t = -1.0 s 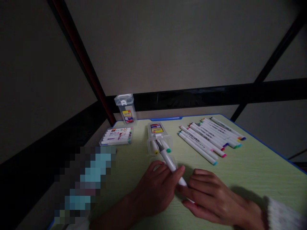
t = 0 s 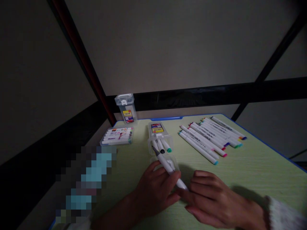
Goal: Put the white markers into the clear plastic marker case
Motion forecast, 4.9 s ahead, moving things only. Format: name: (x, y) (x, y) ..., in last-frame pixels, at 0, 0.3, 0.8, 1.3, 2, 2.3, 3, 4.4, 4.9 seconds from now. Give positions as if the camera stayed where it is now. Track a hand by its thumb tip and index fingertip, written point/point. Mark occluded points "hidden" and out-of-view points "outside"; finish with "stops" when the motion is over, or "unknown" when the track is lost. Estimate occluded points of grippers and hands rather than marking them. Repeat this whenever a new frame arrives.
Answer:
white marker with red end: (172, 174) (172, 175) (174, 177) (175, 179) (174, 173) (174, 172) (174, 172) (174, 170) (173, 168)
left hand: (182, 188)/(182, 176) (183, 187)/(181, 175) (181, 189)/(182, 176) (181, 188)/(183, 177) (178, 187)/(183, 174) (178, 186)/(183, 173) (176, 184)/(183, 174) stops
right hand: (191, 207)/(178, 197) (199, 199)/(182, 191) (194, 199)/(178, 192) (193, 201)/(177, 196) (189, 209)/(176, 201) (189, 208)/(177, 200) (188, 200)/(177, 195) (185, 198)/(174, 194) (186, 196)/(175, 192)

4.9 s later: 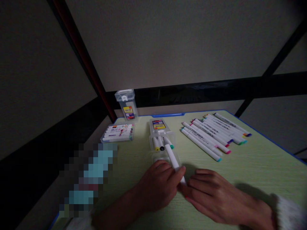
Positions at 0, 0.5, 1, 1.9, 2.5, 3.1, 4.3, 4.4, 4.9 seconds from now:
right hand: (190, 194)/(177, 189) (189, 192)/(180, 191) (186, 193)/(182, 194) stops

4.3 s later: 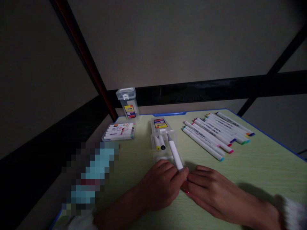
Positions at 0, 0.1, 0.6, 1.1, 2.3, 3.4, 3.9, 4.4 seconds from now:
right hand: (188, 188)/(185, 193) (189, 190)/(184, 193) (187, 189)/(185, 193) (187, 190)/(185, 194) (187, 189)/(185, 193) (187, 195)/(182, 194) (190, 198)/(180, 192) (193, 187)/(184, 186)

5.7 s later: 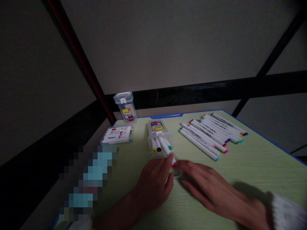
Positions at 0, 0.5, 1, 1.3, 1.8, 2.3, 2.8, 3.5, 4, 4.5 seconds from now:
white marker with red end: (166, 149) (165, 147) (164, 145) (164, 144) stops
left hand: (171, 173)/(176, 155) (169, 173)/(171, 157) (169, 174)/(172, 154) (169, 173)/(172, 152) (169, 174)/(173, 156) (170, 173)/(172, 152) (169, 173)/(172, 155) (170, 173)/(174, 160) (171, 175)/(177, 173) (171, 175)/(176, 174)
right hand: (185, 182)/(173, 169) (185, 182)/(171, 164) (185, 180)/(172, 163) (185, 180)/(171, 163) (184, 182)/(170, 163) (183, 182)/(170, 169) (184, 182)/(172, 175) (184, 180)/(175, 178) stops

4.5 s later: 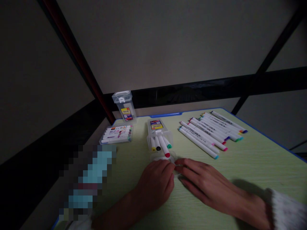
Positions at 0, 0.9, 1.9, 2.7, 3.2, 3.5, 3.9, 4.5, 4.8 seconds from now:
white marker with light blue ends: (197, 143) (197, 143) (197, 143) (192, 150) (193, 150) (193, 150) (189, 150) (177, 161) (177, 164)
left hand: (171, 174)/(176, 173) (171, 174)/(176, 176) (171, 175)/(176, 177) (170, 176)/(175, 178) (169, 173)/(174, 162) (169, 172)/(172, 160) (169, 173)/(174, 165) (168, 173)/(169, 154) (167, 173)/(166, 151)
right hand: (184, 179)/(174, 175) (187, 167)/(180, 157) (187, 162)/(185, 151) (193, 154)/(192, 157) (193, 157)/(191, 156) (193, 158)/(190, 157) (190, 155)/(185, 150) (190, 173)/(179, 163) (188, 177)/(176, 165)

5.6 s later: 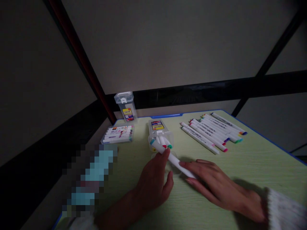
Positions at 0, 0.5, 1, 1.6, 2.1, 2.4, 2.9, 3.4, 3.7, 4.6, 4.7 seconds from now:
white marker with light blue ends: (177, 163) (177, 164) (180, 163) (185, 168) (195, 176) (203, 180) (194, 184) (192, 182) (193, 181) (188, 183) (188, 184)
left hand: (168, 172)/(168, 150) (167, 171)/(168, 150) (168, 171)/(171, 151) (171, 174)/(179, 155) (175, 180)/(185, 165) (182, 193)/(194, 187) (191, 202)/(198, 195) (198, 229)/(198, 197) outside/(197, 197) outside/(196, 198) (198, 229)/(195, 201)
right hand: (191, 179)/(176, 166) (192, 181)/(176, 160) (194, 177)/(179, 159) (187, 175)/(174, 157) (188, 177)/(177, 157) (189, 164)/(180, 157) (187, 161)/(189, 165) (191, 153)/(191, 163) (192, 150)/(190, 161) (183, 168)/(174, 162) (183, 173)/(171, 164)

